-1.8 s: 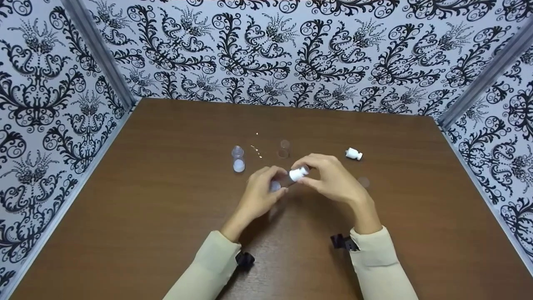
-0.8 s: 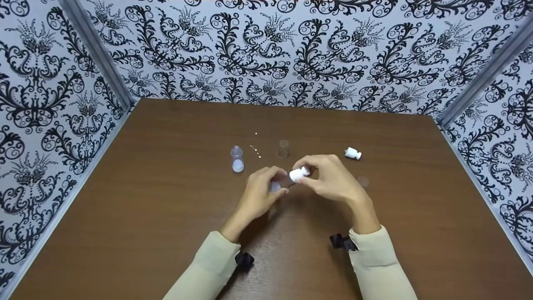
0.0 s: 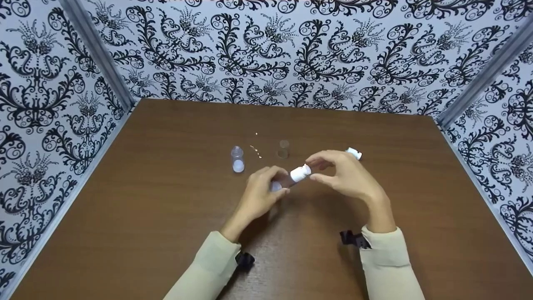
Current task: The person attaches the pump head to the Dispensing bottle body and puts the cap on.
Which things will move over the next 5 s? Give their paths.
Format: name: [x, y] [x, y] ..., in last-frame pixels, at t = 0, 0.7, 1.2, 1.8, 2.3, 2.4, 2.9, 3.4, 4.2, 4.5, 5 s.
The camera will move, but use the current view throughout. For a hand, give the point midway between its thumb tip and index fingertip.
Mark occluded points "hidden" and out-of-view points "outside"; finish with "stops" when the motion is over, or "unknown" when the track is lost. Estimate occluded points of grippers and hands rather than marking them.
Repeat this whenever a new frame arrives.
clear plastic cap: [361, 185] [361, 185] [361, 185] [360, 183] [358, 181] [357, 179] [354, 170] [344, 161] [325, 156] [322, 158] [316, 161]
right hand: [311, 173] [352, 170] [357, 181] [356, 187] [357, 183] [356, 180] [354, 169] [346, 159] [330, 156] [325, 157] [318, 161]

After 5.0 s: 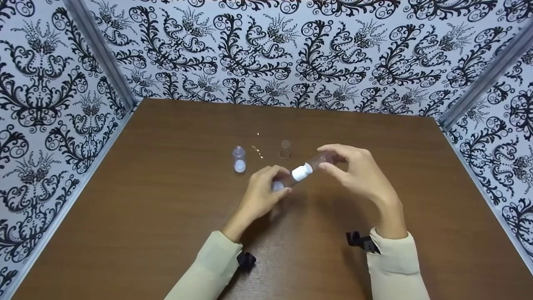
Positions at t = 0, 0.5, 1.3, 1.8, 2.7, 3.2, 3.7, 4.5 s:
clear plastic cap: [319, 161] [317, 162] [313, 165] [311, 167] [309, 169] [307, 170] stops
right hand: [320, 161] [315, 164] [309, 169] [307, 170] [305, 172] stops

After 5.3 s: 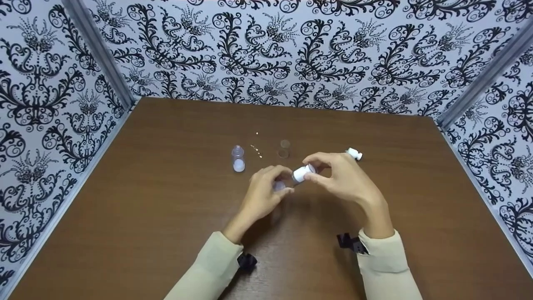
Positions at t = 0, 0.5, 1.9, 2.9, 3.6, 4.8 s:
clear dispensing bottle body: [286, 183] [284, 181] [248, 144] [214, 139] [215, 142] [214, 145]
white pump head: [302, 173] [301, 170] [250, 128] [215, 122] [213, 128] [211, 131]
clear plastic cap: [306, 171] [305, 167] [250, 122] [215, 117] [212, 123] [211, 127]
left hand: [294, 186] [292, 182] [254, 146] [219, 137] [217, 140] [212, 145]
right hand: [305, 174] [309, 167] [325, 157] [329, 161] stops

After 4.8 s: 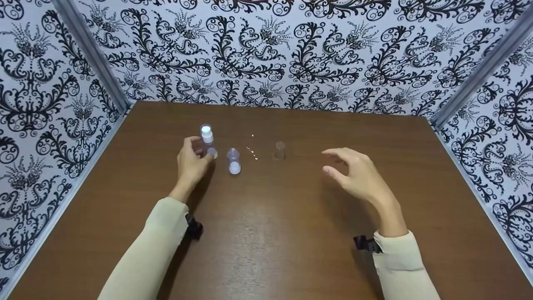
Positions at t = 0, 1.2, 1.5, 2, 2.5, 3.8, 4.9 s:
clear dispensing bottle body: [234, 161] [234, 161] [234, 161] [234, 161] [234, 160] [244, 158] [259, 163]
left hand: [207, 148] [222, 163] [229, 163] [236, 163] [238, 164] [249, 161] [262, 167]
right hand: [325, 163] [334, 161] [332, 162] [328, 165] [326, 168] [333, 159] [346, 152]

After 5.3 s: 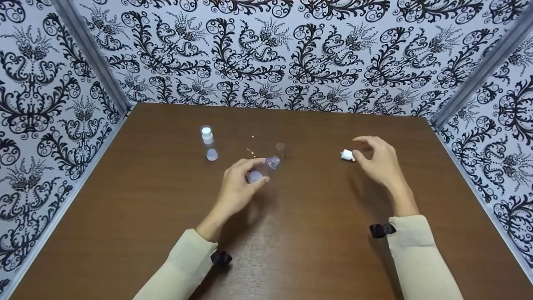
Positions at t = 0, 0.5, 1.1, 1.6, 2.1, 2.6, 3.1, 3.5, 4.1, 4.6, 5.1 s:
clear dispensing bottle body: [264, 169] [268, 172] [270, 174] [271, 174] [269, 172] [269, 170] [269, 170] [269, 172] [274, 173] [277, 175] [278, 177]
white pump head: [348, 155] [348, 155] [349, 155] [350, 156] [352, 148] [342, 144] [332, 151] [319, 160] [308, 163] [303, 165] [299, 167]
left hand: [269, 172] [272, 175] [274, 177] [275, 178] [274, 176] [273, 173] [272, 174] [273, 175] [276, 176] [280, 178] [282, 180]
right hand: [356, 148] [352, 152] [349, 158] [349, 160] [350, 151] [339, 147] [329, 155] [315, 165] [305, 166] [300, 167] [297, 170]

